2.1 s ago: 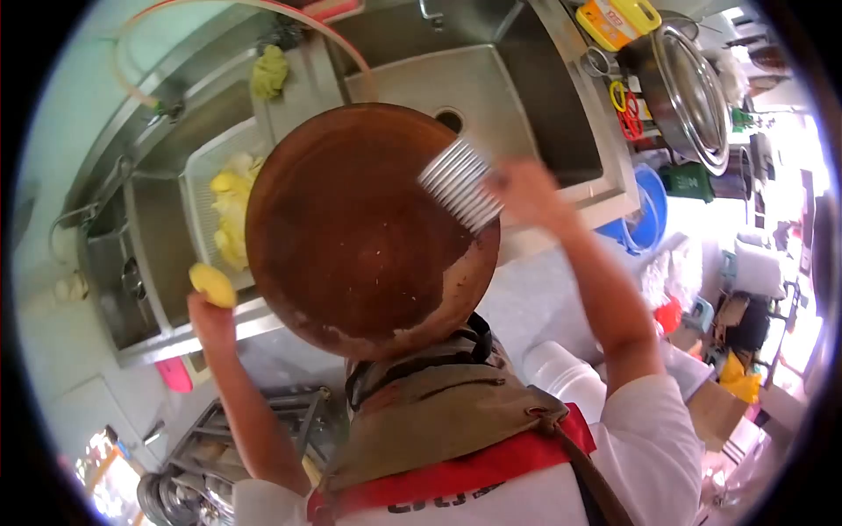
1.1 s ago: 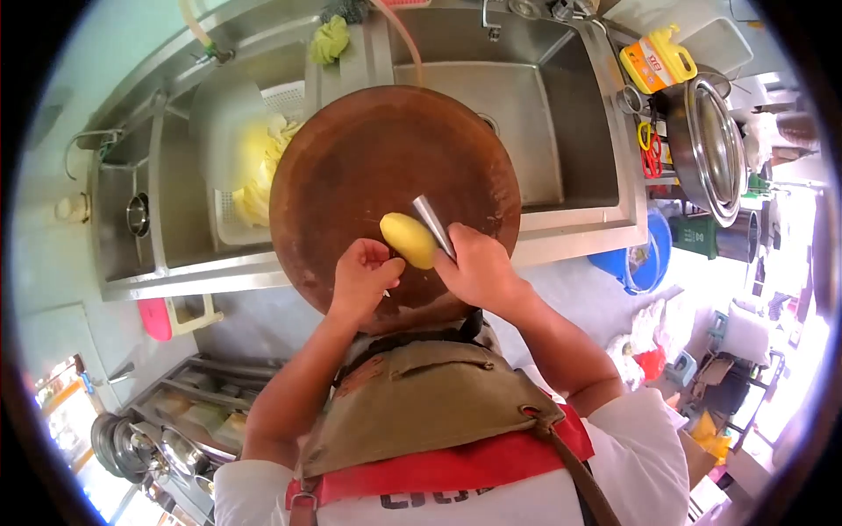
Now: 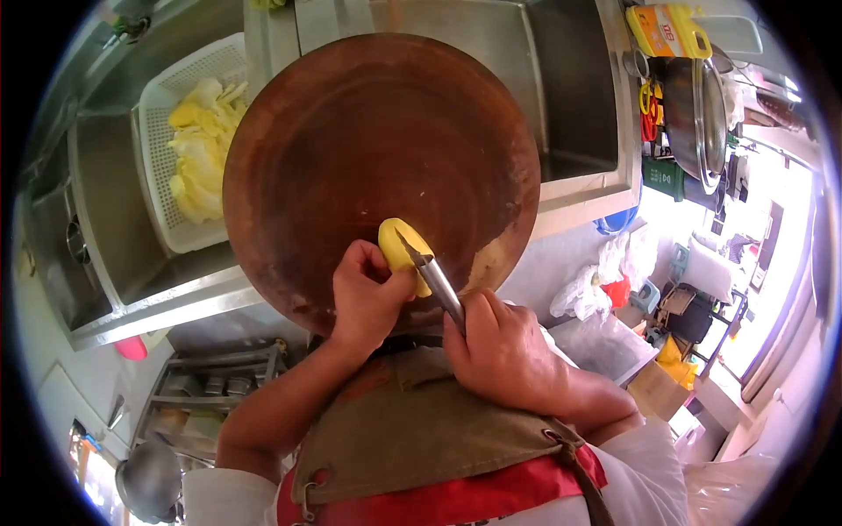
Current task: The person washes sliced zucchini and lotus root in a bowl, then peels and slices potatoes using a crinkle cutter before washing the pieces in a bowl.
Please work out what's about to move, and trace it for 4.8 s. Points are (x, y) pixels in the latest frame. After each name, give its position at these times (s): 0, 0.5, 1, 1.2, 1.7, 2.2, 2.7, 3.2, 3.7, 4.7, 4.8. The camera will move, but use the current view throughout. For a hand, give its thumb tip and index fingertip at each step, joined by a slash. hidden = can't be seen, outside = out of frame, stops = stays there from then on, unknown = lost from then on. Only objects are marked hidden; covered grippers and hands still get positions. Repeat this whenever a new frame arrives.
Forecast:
steel crinkle cutter: (430, 276) (424, 274) (411, 258) (434, 245) (467, 273) (401, 253) (358, 268) (359, 255) (348, 279) (386, 251) (376, 270)
larger peeled potato: (404, 252) (406, 247) (404, 246) (393, 260) (375, 269) (355, 263) (359, 247) (359, 245) (355, 254) (350, 258) (345, 257)
left hand: (408, 265)/(384, 266) (411, 268)/(384, 264) (407, 270)/(381, 269) (403, 276)/(375, 265) (390, 267)/(349, 228) (360, 308)/(369, 286) (354, 302)/(363, 288) (358, 295)/(364, 277) (340, 305)/(353, 288) (338, 296)/(346, 281) (331, 299)/(339, 285)
right hand: (451, 327)/(472, 322) (452, 325)/(466, 323) (429, 291)/(439, 277) (461, 279)/(468, 270) (482, 303)/(497, 301) (422, 290)/(441, 286) (400, 318)/(408, 315) (397, 294)/(406, 293) (390, 329)/(398, 325) (398, 299)/(413, 298) (400, 306)/(418, 306)

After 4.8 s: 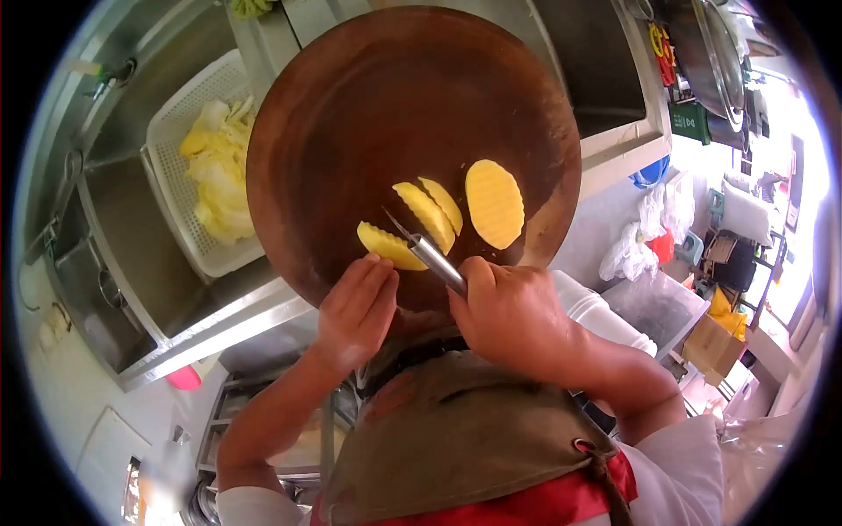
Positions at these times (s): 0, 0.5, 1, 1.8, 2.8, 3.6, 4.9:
steel crinkle cutter: (429, 255) (393, 276) (380, 266) (616, 193) (444, 201) (393, 269) (375, 270)
larger peeled potato: (392, 247) (398, 245) (399, 243) (486, 159) (361, 247) (385, 242) (385, 242)
left hand: (384, 295)/(391, 278) (390, 297)/(399, 278) (393, 289)/(399, 276) (522, 217)/(522, 187) (363, 263)/(369, 265) (398, 293)/(402, 278) (390, 299)/(391, 278)
right hand: (461, 290)/(481, 286) (449, 314)/(454, 307) (431, 298)/(439, 294) (620, 220)/(610, 207) (474, 232)/(490, 223) (446, 311)/(458, 309) (432, 316)/(440, 311)

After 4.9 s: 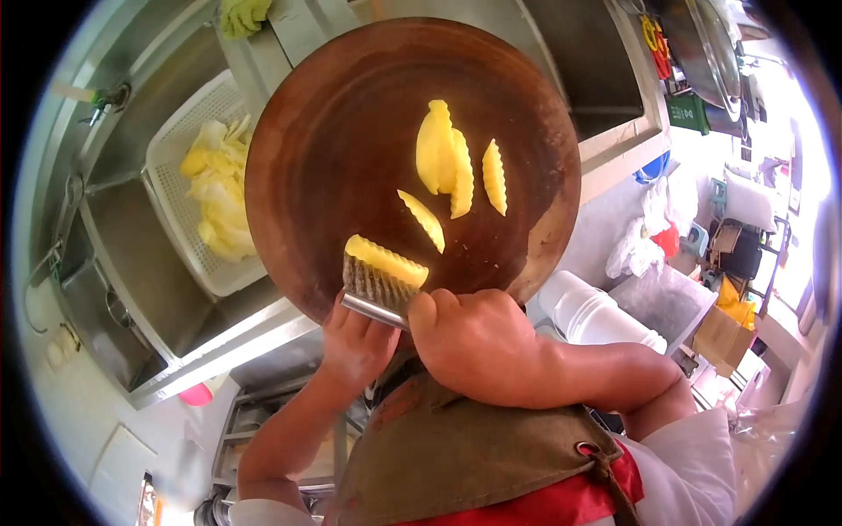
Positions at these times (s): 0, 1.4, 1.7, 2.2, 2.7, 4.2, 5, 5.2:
steel crinkle cutter: (378, 292) (373, 304) (378, 268) (584, 209) (607, 220) (491, 235) (418, 271) (414, 261)
larger peeled potato: (387, 260) (382, 266) (366, 267) (426, 199) (441, 173) (470, 123) stops
smaller peeled potato: (196, 162) (196, 162) (196, 162) (196, 162) (196, 162) (194, 162) (400, 305) (401, 292)
left hand: (395, 316)/(394, 296) (389, 319)/(384, 303) (382, 310)/(379, 298) (456, 224)/(394, 191) (398, 199)/(376, 183) (205, 169)/(189, 160) (408, 307)/(377, 301) (404, 304)/(391, 305)
right hand: (435, 334)/(443, 329) (414, 337)/(427, 336) (423, 296)/(439, 292) (593, 238)/(582, 214) (615, 243)/(604, 229) (484, 270)/(499, 266) (449, 300)/(465, 287) (449, 291)/(461, 281)

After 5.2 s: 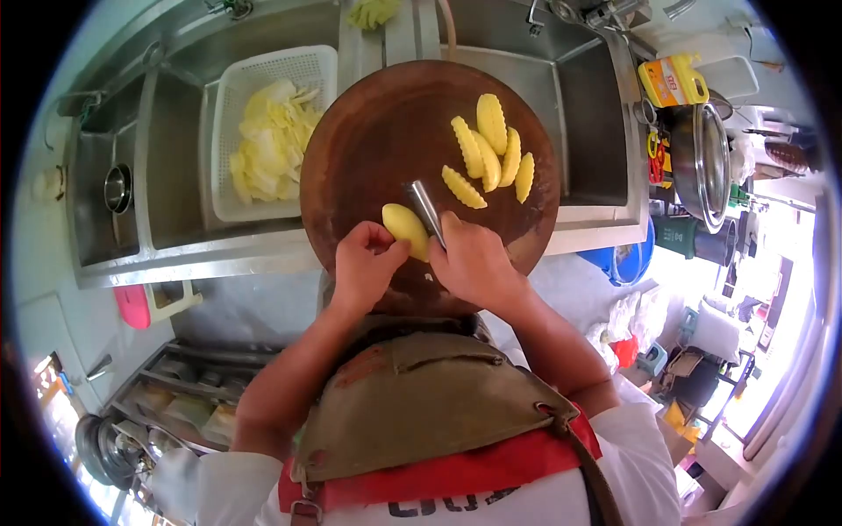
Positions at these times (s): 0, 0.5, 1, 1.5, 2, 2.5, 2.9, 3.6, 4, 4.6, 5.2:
steel crinkle cutter: (424, 210) (427, 229) (421, 249) (413, 248) (478, 214) (432, 217) (409, 234) (404, 226) (425, 244) (393, 233) (392, 247)
left hand: (400, 245)/(389, 245) (409, 237)/(389, 244) (410, 237)/(386, 241) (412, 238)/(385, 244) (418, 232)/(397, 211) (390, 262)/(396, 240) (397, 265)/(408, 242) (393, 266)/(406, 244) (380, 263)/(390, 249) (388, 265)/(397, 251) (378, 269)/(386, 256)
right hand: (439, 241)/(450, 238) (442, 262)/(460, 264) (439, 278)/(453, 271) (428, 264)/(440, 259) (485, 233)/(496, 229) (443, 246)/(461, 247) (439, 274)/(447, 272) (431, 270)/(439, 266) (436, 273)/(454, 270) (420, 272)/(426, 269) (411, 277)/(426, 277)

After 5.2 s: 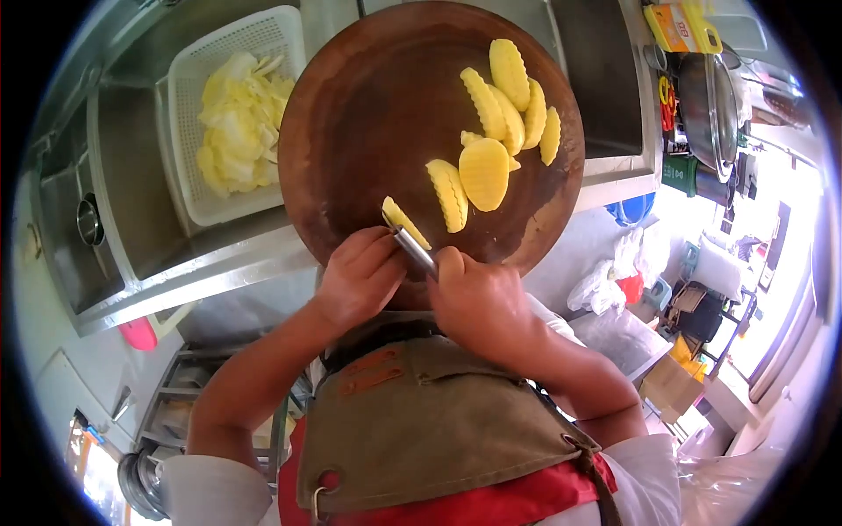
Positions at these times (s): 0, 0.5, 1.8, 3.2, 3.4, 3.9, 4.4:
steel crinkle cutter: (410, 246) (404, 247) (566, 197) (389, 203) (438, 187) (379, 224) (432, 188)
smaller peeled potato: (404, 224) (406, 224) (477, 236) (387, 202) (385, 212) (387, 212) (377, 218)
left hand: (395, 269)/(404, 256) (399, 267)/(406, 253) (463, 243)/(453, 233) (392, 247)/(399, 227) (387, 250)/(393, 231) (381, 256)/(390, 235) (376, 257)/(380, 240)
right hand: (439, 279)/(457, 278) (442, 287)/(448, 281) (560, 229)/(562, 220) (437, 231)/(451, 227) (451, 227)/(475, 228) (433, 267)/(439, 262) (437, 230)/(465, 234)

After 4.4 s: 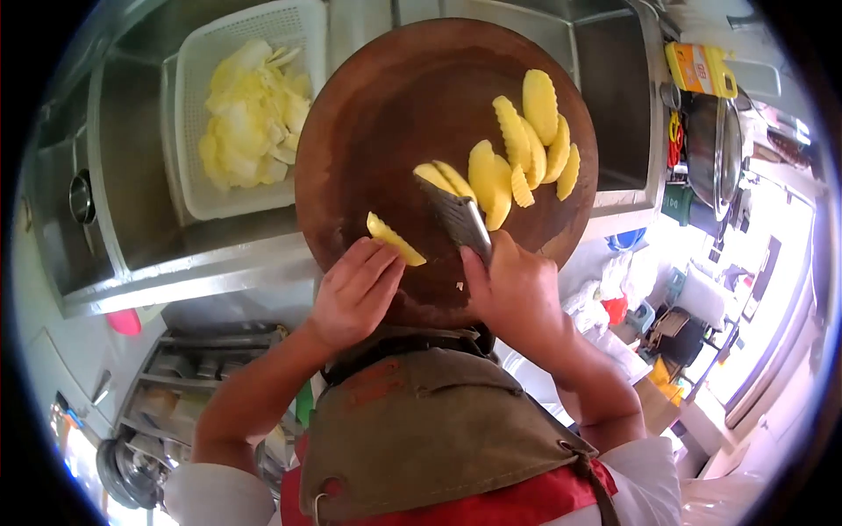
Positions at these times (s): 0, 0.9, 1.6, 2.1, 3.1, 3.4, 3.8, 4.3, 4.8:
steel crinkle cutter: (458, 220) (471, 225) (640, 244) (663, 181) (685, 126) (710, 125) (738, 107) (471, 123) (440, 200)
smaller peeled potato: (395, 241) (389, 245) (481, 176) stops
left hand: (390, 280)/(398, 265) (390, 281)/(392, 263) (497, 265)/(491, 241) (584, 242)/(586, 233) (684, 137)/(679, 139) (710, 128)/(705, 130) (739, 144)/(734, 129) (482, 213)/(450, 172) (429, 306)/(408, 262)
right hand: (460, 263)/(485, 270) (481, 262)/(494, 268) (636, 271)/(625, 264) (664, 191)/(657, 192) (745, 202)/(740, 195) (735, 184)/(734, 183) (729, 178)/(725, 174) (746, 200)/(748, 197) (741, 186)/(744, 190)

